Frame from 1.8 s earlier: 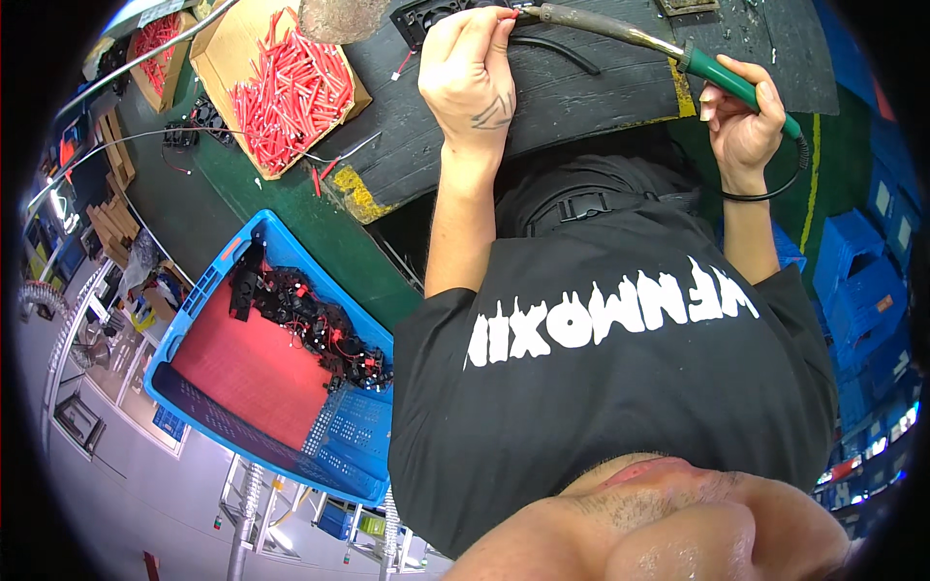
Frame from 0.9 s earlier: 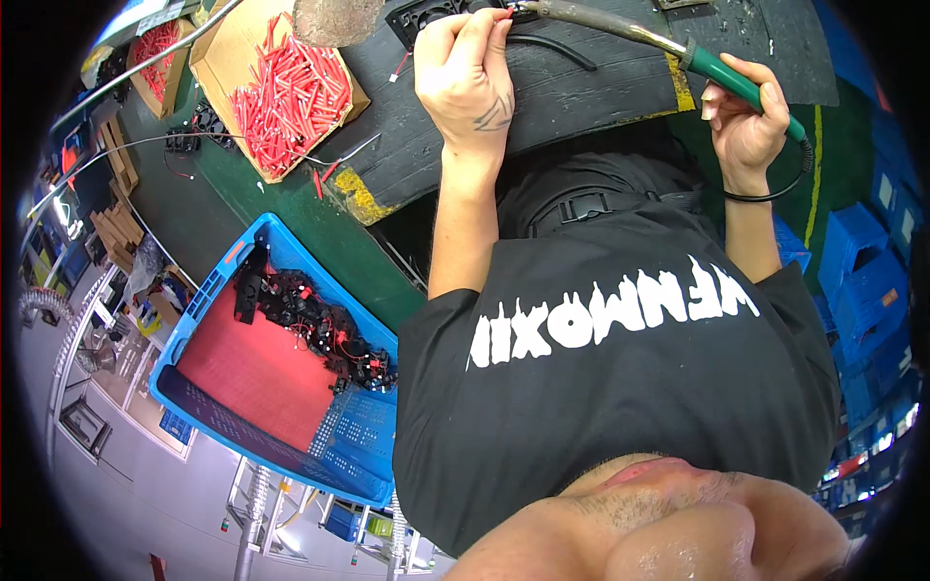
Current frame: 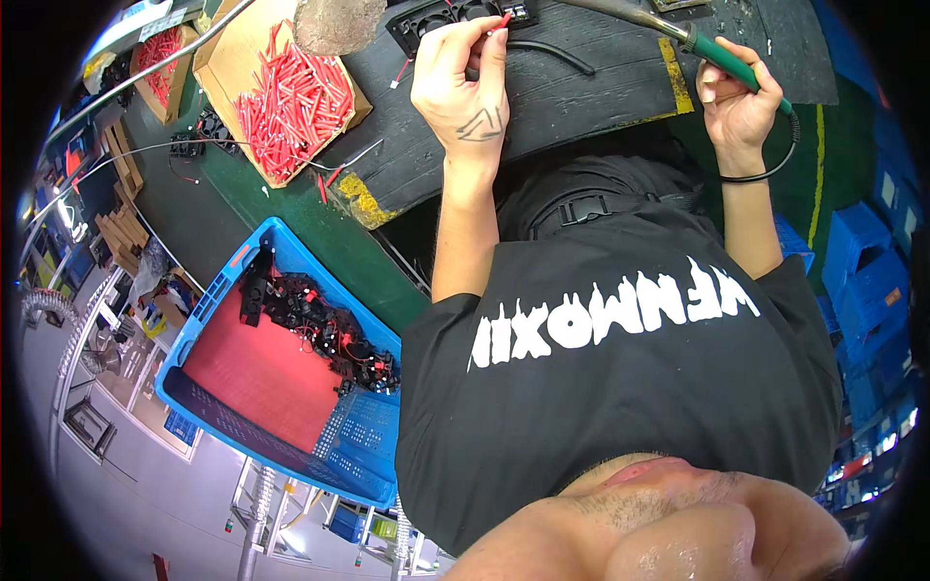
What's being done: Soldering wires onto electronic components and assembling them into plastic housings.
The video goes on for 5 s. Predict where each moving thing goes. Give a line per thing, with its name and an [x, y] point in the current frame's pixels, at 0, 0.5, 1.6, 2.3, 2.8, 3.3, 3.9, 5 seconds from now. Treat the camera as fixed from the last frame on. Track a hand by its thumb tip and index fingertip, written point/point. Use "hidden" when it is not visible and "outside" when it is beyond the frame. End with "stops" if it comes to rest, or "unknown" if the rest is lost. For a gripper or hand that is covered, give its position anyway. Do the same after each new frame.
short red wire: [503, 22] [504, 17] outside [518, 1] [513, 3] stops
long silver solder wire: [215, 141] [215, 141] [215, 141] [215, 141] [215, 141] [215, 141] [196, 142] [264, 72]
black dual-fan housing: [456, 15] [456, 15] outside outside [425, 6] [433, 2] [496, 16] [496, 16]
left hand: [503, 30]/[495, 20] [501, 23]/[490, 10] outside [518, 6]/[506, 5] outside outside [371, 149]/[362, 139] outside

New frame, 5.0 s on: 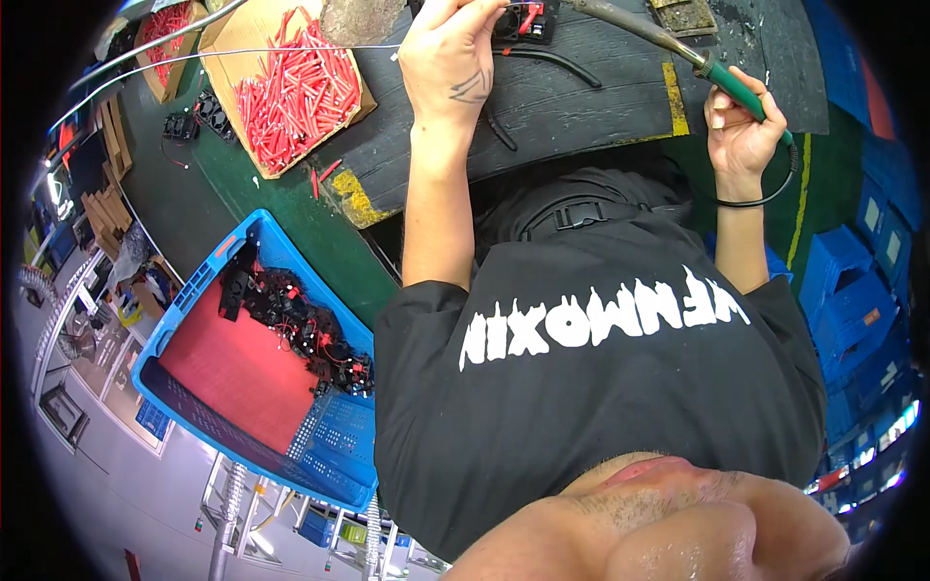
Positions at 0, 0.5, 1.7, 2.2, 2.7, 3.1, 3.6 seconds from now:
left hand: [500, 7]/outside [510, 6]/outside [517, 11]/outside stops

